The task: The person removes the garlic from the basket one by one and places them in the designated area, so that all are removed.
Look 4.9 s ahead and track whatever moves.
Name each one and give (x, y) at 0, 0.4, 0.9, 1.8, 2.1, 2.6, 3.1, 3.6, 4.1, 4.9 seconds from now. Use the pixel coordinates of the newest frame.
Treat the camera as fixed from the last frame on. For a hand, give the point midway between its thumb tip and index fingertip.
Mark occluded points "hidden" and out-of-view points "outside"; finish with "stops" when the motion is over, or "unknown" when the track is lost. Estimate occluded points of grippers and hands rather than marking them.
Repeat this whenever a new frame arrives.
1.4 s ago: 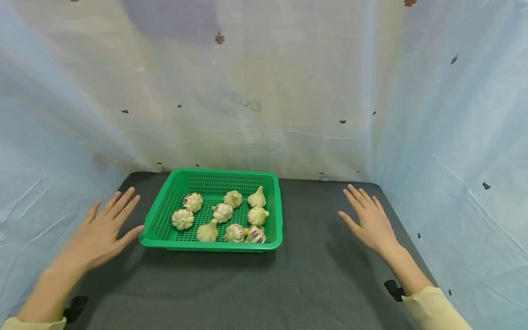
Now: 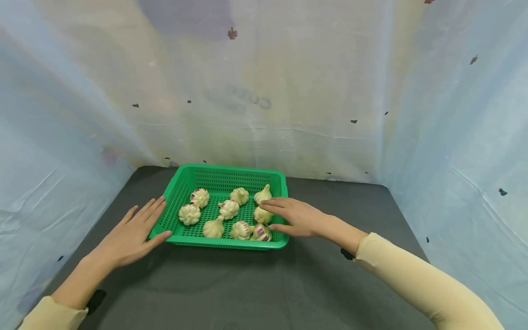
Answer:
purple-streaked garlic bulb: (262, 234) (262, 234) (259, 234) (259, 234) (260, 233) (257, 229) (257, 222) (270, 204) (299, 186) (313, 187)
right hand: (262, 219) (252, 228) (250, 233) (250, 234) (251, 233) (251, 227) (254, 221) (270, 206) (300, 190) (311, 188)

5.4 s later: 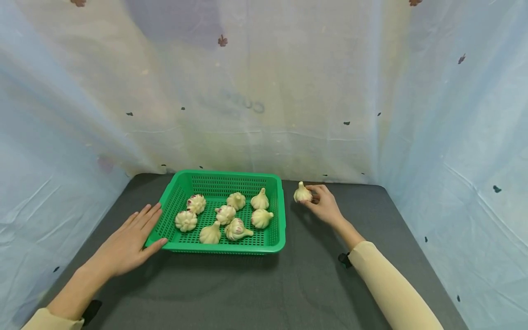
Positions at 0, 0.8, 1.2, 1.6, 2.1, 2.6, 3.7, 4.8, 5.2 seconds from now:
right hand: (301, 195) (297, 198) (299, 198) (299, 198) (299, 199) (301, 200) (300, 187) (252, 206) (250, 212)

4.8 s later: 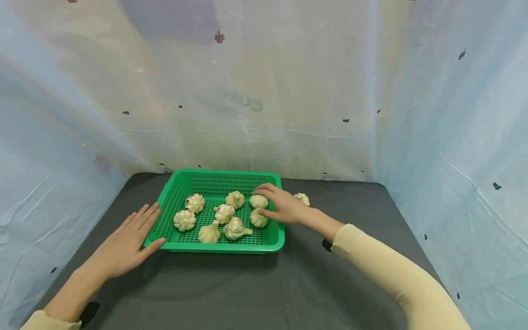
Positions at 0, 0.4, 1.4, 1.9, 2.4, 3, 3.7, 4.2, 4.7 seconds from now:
cream garlic bulb: (259, 218) (259, 218) (258, 219) (256, 219) (253, 216) (254, 202) (270, 182) (289, 177) (311, 179)
right hand: (251, 205) (249, 211) (252, 222) (249, 221) (246, 216) (247, 202) (267, 180) (288, 173) (310, 175)

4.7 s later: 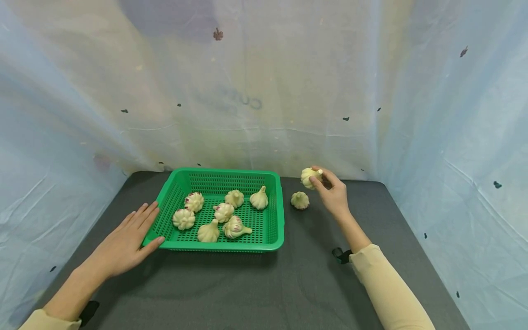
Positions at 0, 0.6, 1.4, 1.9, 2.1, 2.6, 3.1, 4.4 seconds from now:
cream garlic bulb: (310, 178) (319, 189) (318, 199) (320, 200) stops
right hand: (309, 174) (316, 185) (314, 193) (316, 193) (317, 193) (319, 189) (320, 183) (255, 202)

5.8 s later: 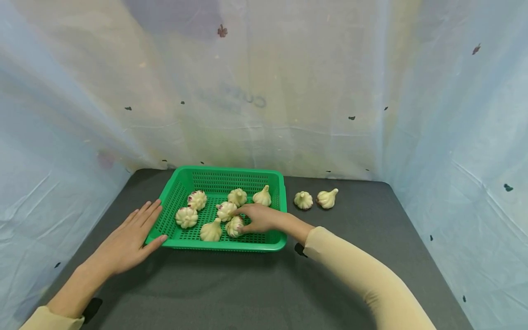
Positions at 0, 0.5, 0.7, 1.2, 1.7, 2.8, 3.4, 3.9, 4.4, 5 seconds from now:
long-stemmed purple-streaked garlic bulb: (235, 226) (235, 227) (234, 226) (234, 219) (237, 207) (292, 194) (327, 196) (347, 190) (355, 187) (350, 196)
right hand: (231, 224) (229, 224) (229, 223) (229, 215) (236, 204) (288, 191) (320, 191) (345, 189) (352, 185) (351, 193)

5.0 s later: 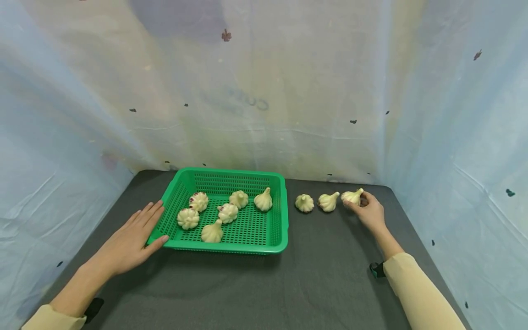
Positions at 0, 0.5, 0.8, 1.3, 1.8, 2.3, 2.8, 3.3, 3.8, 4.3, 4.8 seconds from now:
right hand: (352, 196) (346, 200) (346, 199) (346, 198) (352, 195) (332, 186) (290, 192) (252, 216) (224, 221) (211, 218) (205, 225)

